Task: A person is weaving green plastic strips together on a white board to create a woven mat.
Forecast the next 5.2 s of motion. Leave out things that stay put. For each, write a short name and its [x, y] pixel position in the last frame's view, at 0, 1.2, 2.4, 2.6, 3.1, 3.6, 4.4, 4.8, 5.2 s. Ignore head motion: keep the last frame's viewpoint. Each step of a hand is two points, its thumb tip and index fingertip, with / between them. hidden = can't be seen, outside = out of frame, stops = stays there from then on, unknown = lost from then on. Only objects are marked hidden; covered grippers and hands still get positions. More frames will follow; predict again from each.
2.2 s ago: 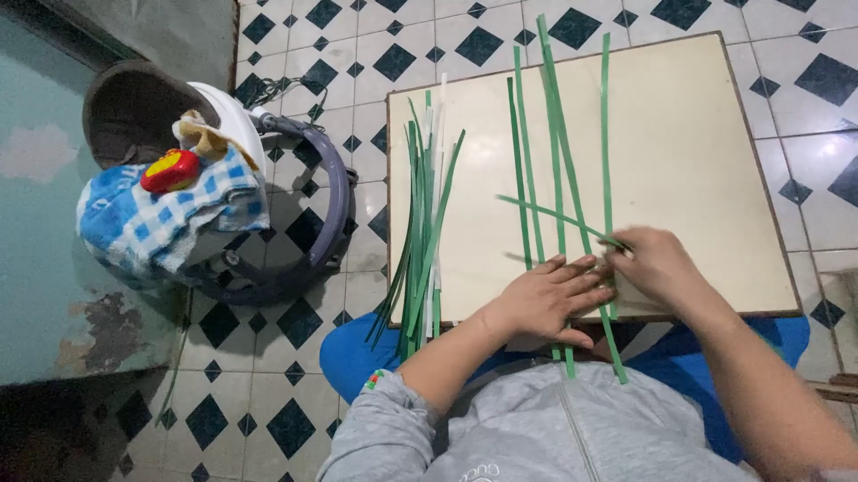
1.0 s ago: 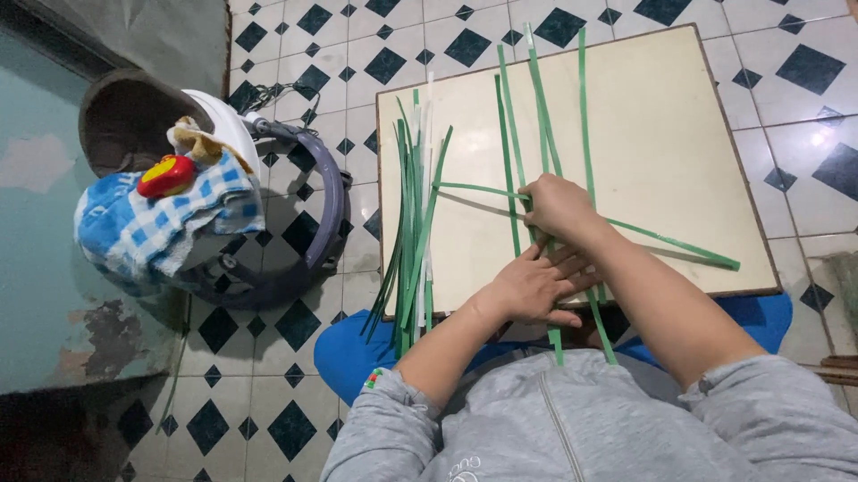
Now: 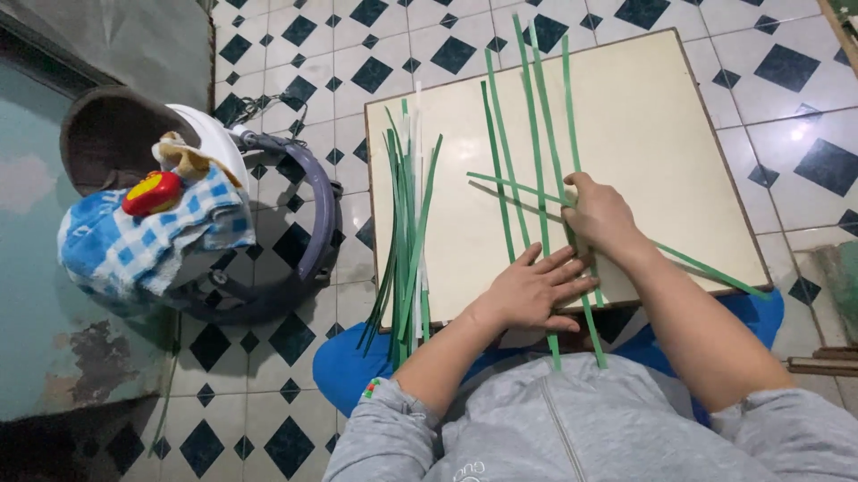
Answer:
green plastic strip: [622, 230] [616, 206] [650, 260] [652, 261] [653, 257] [650, 257] [651, 255] [582, 234] [595, 235]
long green plastic strip: [559, 187] [559, 187] [559, 187] [559, 187] [535, 207] [546, 209] [513, 209] [512, 211] [534, 205]
left hand: [581, 334]/[598, 279] [578, 327]/[597, 275] [576, 323]/[599, 285] [579, 328]/[599, 284] [589, 333]/[615, 284] [586, 333]/[613, 285] [588, 331]/[611, 287] [592, 338]/[595, 293] [598, 338]/[593, 297]
right hand: [567, 211]/[572, 182] [571, 203]/[563, 178] [591, 243]/[588, 212] [590, 244]/[585, 213] [600, 237]/[585, 214] [601, 239]/[588, 214] [602, 237]/[588, 215] [522, 224]/[525, 209] [541, 218]/[537, 200]

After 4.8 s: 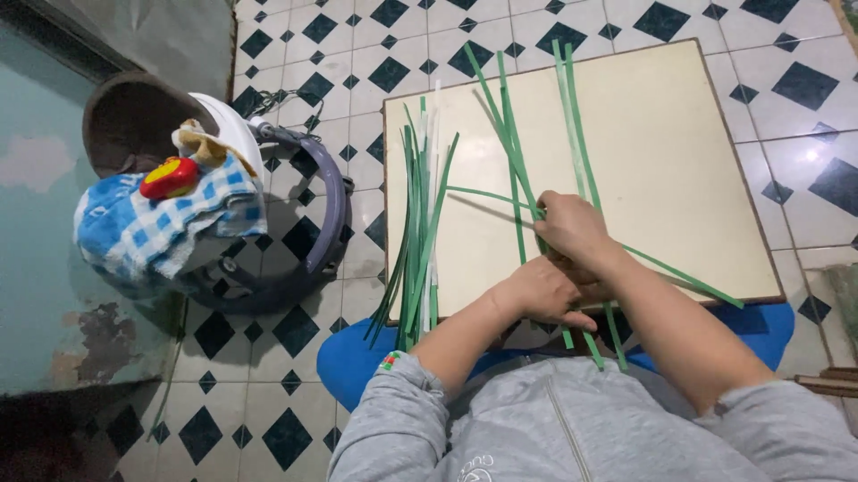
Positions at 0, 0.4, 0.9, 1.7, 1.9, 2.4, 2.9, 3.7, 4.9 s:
green plastic strip: [597, 236] [609, 237] [609, 233] [603, 240] [614, 234] [658, 257] [638, 263] [642, 262] [769, 217]
long green plastic strip: [532, 204] [554, 198] [554, 203] [553, 193] stops
left hand: [603, 338]/[608, 295] [609, 338]/[605, 298] [612, 335]/[595, 301] [608, 333]/[584, 297] [603, 326]/[608, 287] [599, 327]/[626, 288] [582, 335]/[610, 296] [581, 333]/[609, 297] [579, 328]/[611, 296]
right hand: [537, 223]/[540, 208] [556, 217]/[552, 200] [556, 219]/[550, 199] [545, 230]/[535, 213] [547, 227]/[537, 205] [605, 232]/[598, 208] [585, 239]/[586, 215] [596, 238]/[589, 209] [728, 204]/[727, 212]

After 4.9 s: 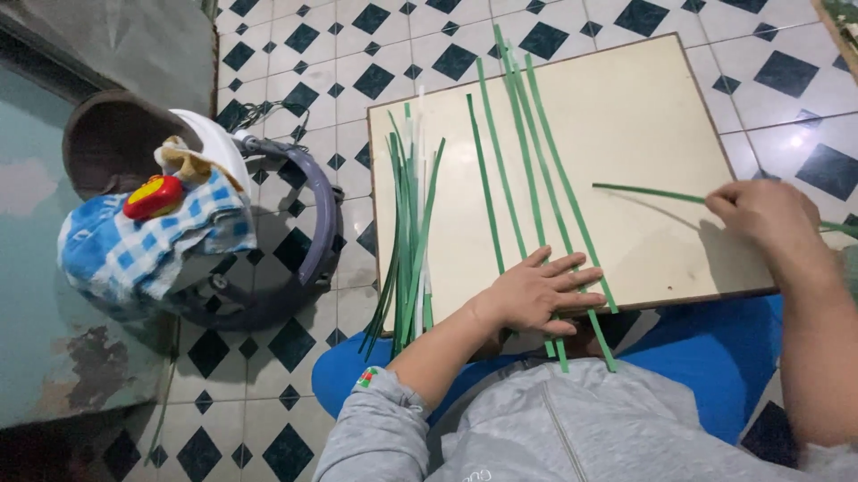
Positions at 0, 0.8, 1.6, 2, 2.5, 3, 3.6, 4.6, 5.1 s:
green plastic strip: [757, 210] [696, 217] [674, 317] [668, 318] [675, 316] [633, 218] [712, 148] [716, 170] [698, 202]
green plastic strip: [567, 187] [562, 195] [598, 173] [600, 167] [579, 176] stops
right hand: [716, 199]/[715, 207] [634, 209]/[631, 207] [623, 313]/[607, 302] [609, 314]/[602, 306] [609, 326]/[608, 312] [563, 224]/[547, 210] [653, 121]/[651, 150] [655, 183]/[659, 195] [638, 208]/[637, 208]

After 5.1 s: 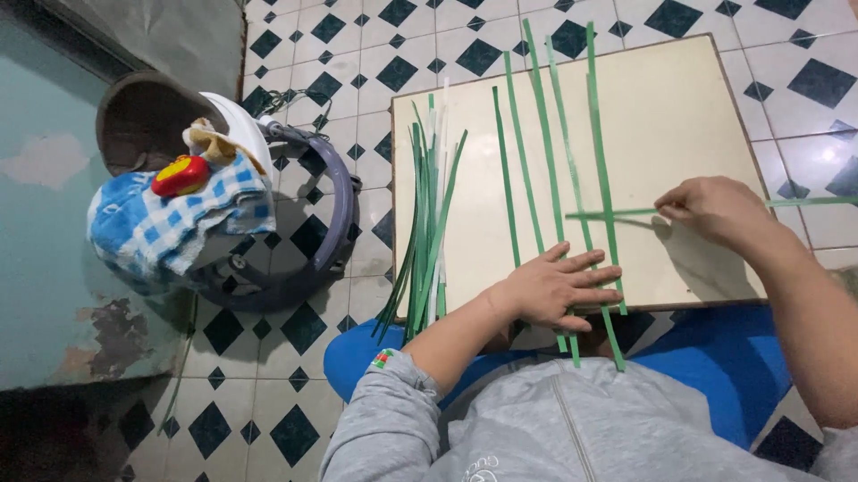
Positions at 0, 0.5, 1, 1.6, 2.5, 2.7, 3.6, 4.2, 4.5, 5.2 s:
green plastic strip: [724, 206] [703, 220] [705, 217] [706, 226] [684, 222] [698, 234] [689, 234] [663, 259] [653, 262] [664, 252]
green plastic strip: [602, 171] [602, 171] [579, 195] [598, 181] [599, 172] stops
right hand: [661, 210]/[660, 210] [634, 226]/[626, 222] [633, 225]/[623, 208] [603, 249]/[589, 210] [582, 236]/[582, 240] [628, 223]/[623, 210] [647, 238]/[638, 226] [527, 216]/[526, 215] [510, 210]/[511, 205] [684, 258]/[680, 253]

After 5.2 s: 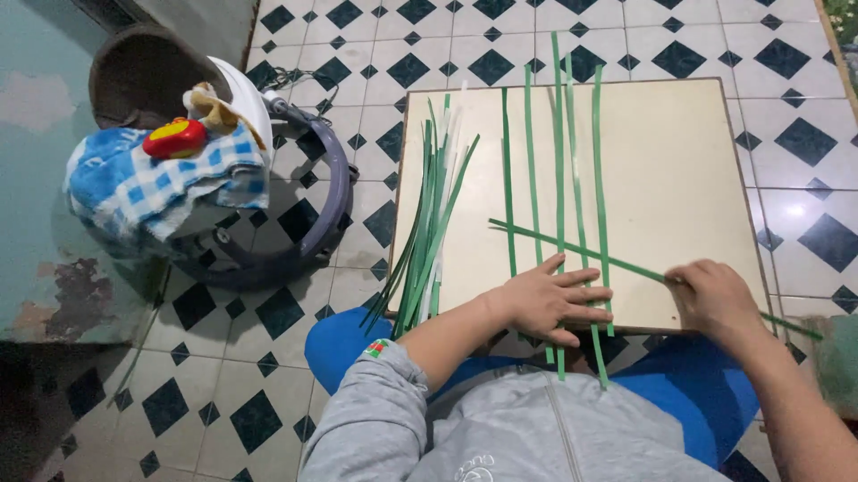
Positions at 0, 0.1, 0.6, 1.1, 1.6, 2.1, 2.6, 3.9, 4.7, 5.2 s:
green plastic strip: [654, 276] [651, 258] [613, 262] [620, 270] [615, 277] [626, 269] stops
green plastic strip: [440, 230] [440, 230] [440, 230] [440, 230] [440, 230] [440, 230] [440, 230] [451, 236] [651, 100] [686, 216]
left hand: [576, 345]/[611, 317] [577, 345]/[612, 316] [577, 346]/[614, 317] [578, 346]/[613, 318] [577, 346]/[613, 316] [579, 349]/[612, 319] [593, 355]/[589, 306] [617, 368]/[611, 334] [589, 346]/[619, 313] [585, 347]/[619, 317]
right hand: [672, 284]/[668, 279] [670, 258]/[658, 254] [627, 261]/[618, 260] [630, 274]/[622, 272] [632, 280]/[619, 270] [604, 257]/[597, 249] [423, 278]/[434, 282] [421, 269]/[434, 268] [660, 71]/[649, 30] [664, 162]/[659, 157]

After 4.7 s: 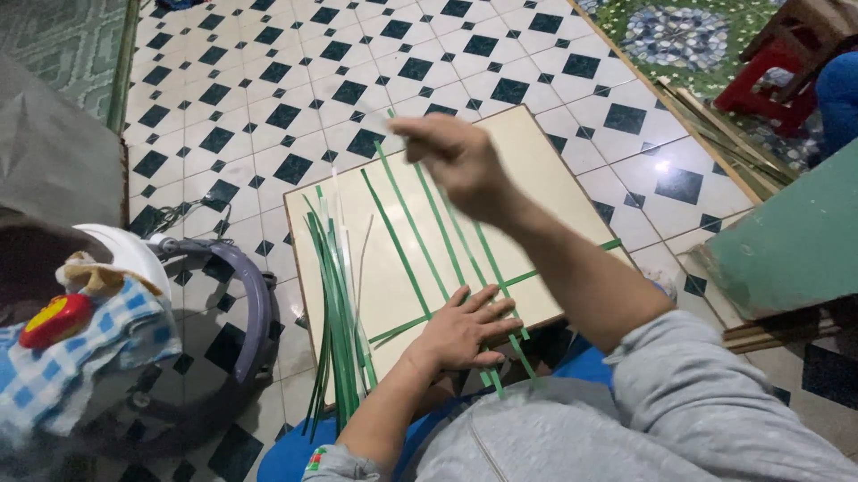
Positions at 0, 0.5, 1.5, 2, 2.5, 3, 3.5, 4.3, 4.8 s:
green plastic strip: [436, 161] [526, 224] [353, 320] [358, 314] stops
white plastic strip: [362, 261] [362, 261] [339, 293] [330, 305] [385, 197] [570, 227] [567, 200] [565, 223] [554, 206]
right hand: [417, 147]/[390, 125] [486, 193]/[481, 190] [334, 364]/[341, 371] [355, 302]/[357, 304] [398, 180]/[397, 182] [565, 231]/[564, 230] [547, 202]/[527, 208] [549, 240]/[538, 245] [510, 256]/[509, 249]

